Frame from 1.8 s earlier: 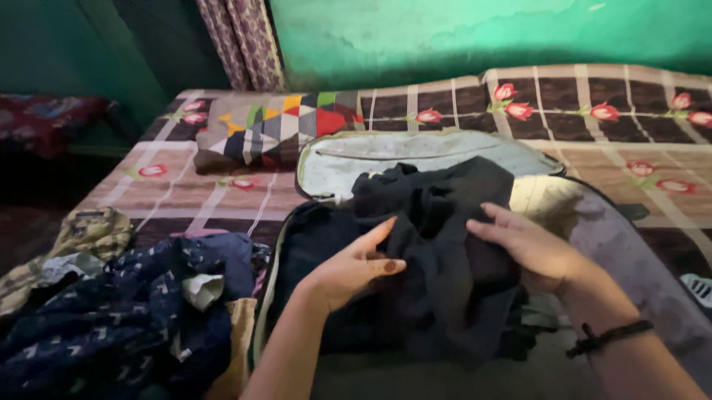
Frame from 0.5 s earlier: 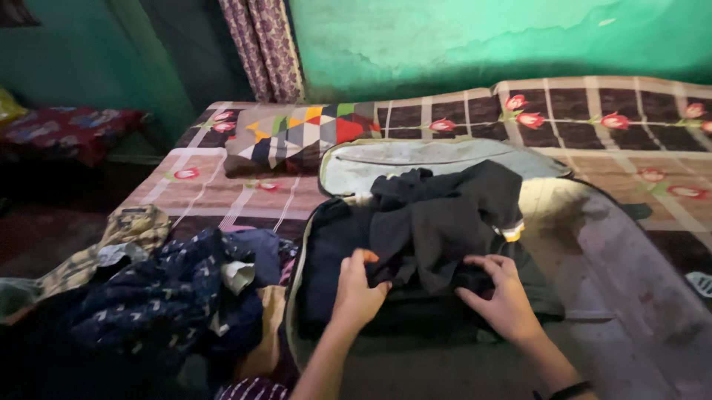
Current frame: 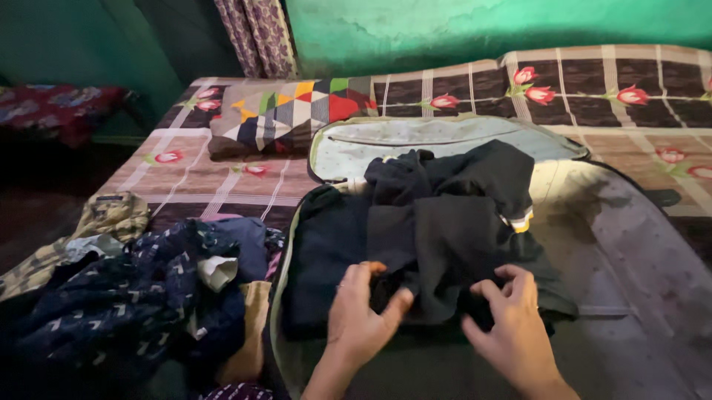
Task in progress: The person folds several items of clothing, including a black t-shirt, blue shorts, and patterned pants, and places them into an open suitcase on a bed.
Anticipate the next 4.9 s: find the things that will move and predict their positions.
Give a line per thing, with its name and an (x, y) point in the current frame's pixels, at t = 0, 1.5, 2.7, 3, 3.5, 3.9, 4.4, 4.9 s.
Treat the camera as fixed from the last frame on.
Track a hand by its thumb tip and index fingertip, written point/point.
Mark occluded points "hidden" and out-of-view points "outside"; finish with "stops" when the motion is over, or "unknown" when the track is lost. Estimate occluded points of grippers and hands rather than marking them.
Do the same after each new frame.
black t-shirt with yellow and white trim: (443, 236) (426, 249) (440, 265) (440, 256) (434, 227) (435, 230) (435, 244) (433, 282)
left hand: (402, 295)/(377, 269) (359, 326)/(355, 297) (419, 349)/(395, 341) (392, 267)/(355, 256) (390, 214)/(368, 213) (395, 217)/(399, 207) (388, 227)/(384, 220) (396, 347)/(393, 278)
right hand: (469, 320)/(478, 292) (435, 349)/(424, 314) (470, 369)/(484, 347) (493, 291)/(502, 281) (468, 220)/(496, 216) (474, 228)/(484, 219) (483, 224)/(499, 220) (474, 347)/(474, 288)

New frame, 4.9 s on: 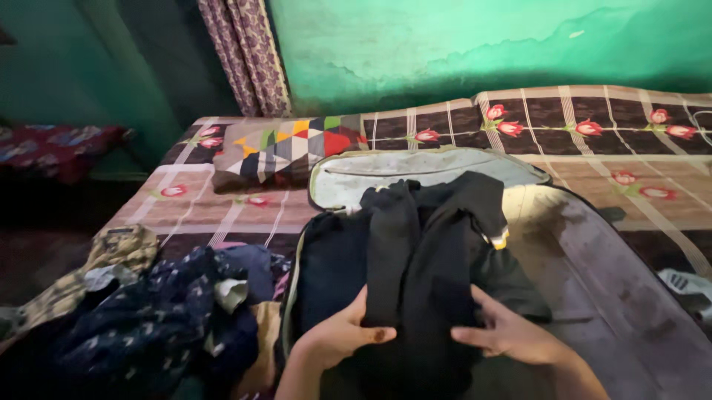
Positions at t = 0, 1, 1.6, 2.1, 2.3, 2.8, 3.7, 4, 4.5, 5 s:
black t-shirt with yellow and white trim: (421, 283) (435, 211) (442, 237) (412, 213) (404, 215) (405, 222) (412, 227) (406, 217) (429, 220) (409, 223)
left hand: (393, 336)/(387, 283) (461, 245)/(457, 230) (443, 219)/(433, 204) (376, 194)/(378, 187) (377, 185)/(380, 189) (359, 186)/(357, 184) (356, 188)/(356, 187) (362, 179)/(363, 170) (419, 194)/(412, 198) (386, 186)/(388, 190)
right hand: (457, 336)/(456, 289) (484, 235)/(513, 213) (456, 177)/(446, 147) (427, 197)/(434, 176) (410, 228)/(416, 198) (441, 195)/(448, 189) (442, 179)/(455, 178) (446, 155)/(449, 156) (456, 213)/(448, 214) (420, 171)/(425, 174)

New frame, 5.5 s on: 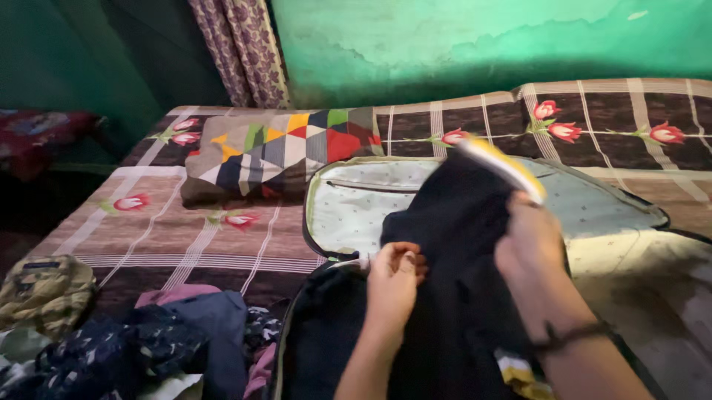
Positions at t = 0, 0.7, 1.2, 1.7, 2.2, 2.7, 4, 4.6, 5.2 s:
black t-shirt with yellow and white trim: (456, 278) (442, 270) (451, 307) (461, 318) (464, 337) outside outside (478, 344) (480, 345)
left hand: (408, 248)/(416, 246) (412, 267)/(409, 260) (372, 242)/(409, 233) (396, 294)/(369, 286) (455, 286)/(445, 234) outside/(458, 334) outside (338, 282)/(361, 284) (391, 348)/(397, 360)
right hand: (517, 187)/(509, 179) (462, 313)/(444, 319) (486, 246)/(479, 293) (499, 330)/(514, 294) (454, 275)/(470, 231) (494, 388)/(498, 328) outside outside/(654, 300) (597, 380)/(583, 357)

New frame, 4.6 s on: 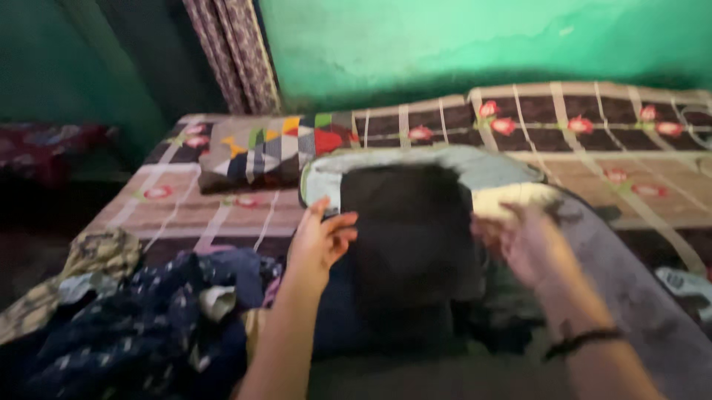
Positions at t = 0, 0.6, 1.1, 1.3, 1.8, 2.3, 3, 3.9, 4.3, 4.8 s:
black t-shirt with yellow and white trim: (409, 236) (417, 247) (417, 263) (415, 262) (410, 243) (420, 247) (418, 244) (412, 242) (414, 245) (412, 263)
left hand: (329, 209)/(343, 213) (364, 254)/(368, 264) (384, 317)/(379, 320) (389, 331)/(374, 336) (374, 262)/(362, 243) (368, 233)/(372, 236) (373, 228)/(366, 223) (358, 221)/(342, 198) (408, 249)/(398, 223) (387, 255)/(386, 220)
right hand: (518, 204)/(496, 201) (479, 256)/(477, 250) (479, 312)/(477, 306) (473, 338)/(464, 326) (456, 256)/(461, 243) (489, 234)/(472, 238) (470, 226)/(460, 224) (474, 216)/(480, 197) (416, 253)/(419, 227) (437, 244)/(447, 214)

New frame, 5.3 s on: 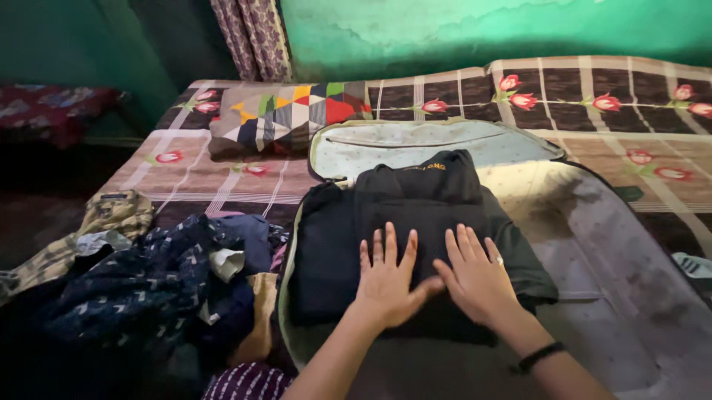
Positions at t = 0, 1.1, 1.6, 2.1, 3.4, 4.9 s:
black t-shirt with yellow and white trim: (423, 244) (419, 250) (419, 275) (409, 257) (411, 256) (422, 222)
left hand: (439, 286)/(412, 233) (362, 321)/(375, 296) (364, 304)/(361, 297) (381, 234)/(360, 217) (395, 278)/(391, 255) (413, 238)/(408, 205)
right hand: (439, 265)/(452, 231) (511, 307)/(465, 261) (517, 336)/(491, 304) (484, 237)/(469, 242) (455, 337)/(430, 262) (435, 233)/(446, 196)

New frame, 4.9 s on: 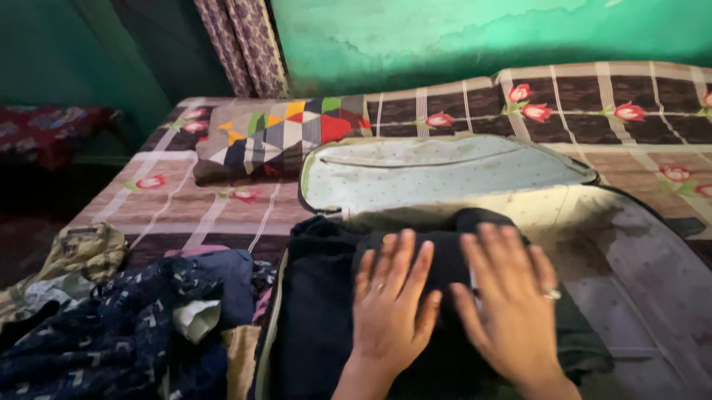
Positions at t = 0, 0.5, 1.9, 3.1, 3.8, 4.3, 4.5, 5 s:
black t-shirt with yellow and white trim: (439, 272) (430, 271) (430, 271) (426, 271) (422, 268) (426, 264) stops
left hand: (428, 293)/(420, 249) (451, 311)/(439, 300) (471, 317)/(452, 315) (378, 282)/(362, 281) (393, 223)/(372, 237) (427, 254)/(409, 214) (442, 299)/(445, 276) (445, 299)/(462, 267)
right hand: (458, 287)/(472, 239) (489, 307)/(488, 264) (489, 321)/(494, 273) (471, 237)/(474, 244) (461, 228)/(469, 237) (436, 252)/(441, 219) (484, 295)/(486, 248) (490, 327)/(468, 250)

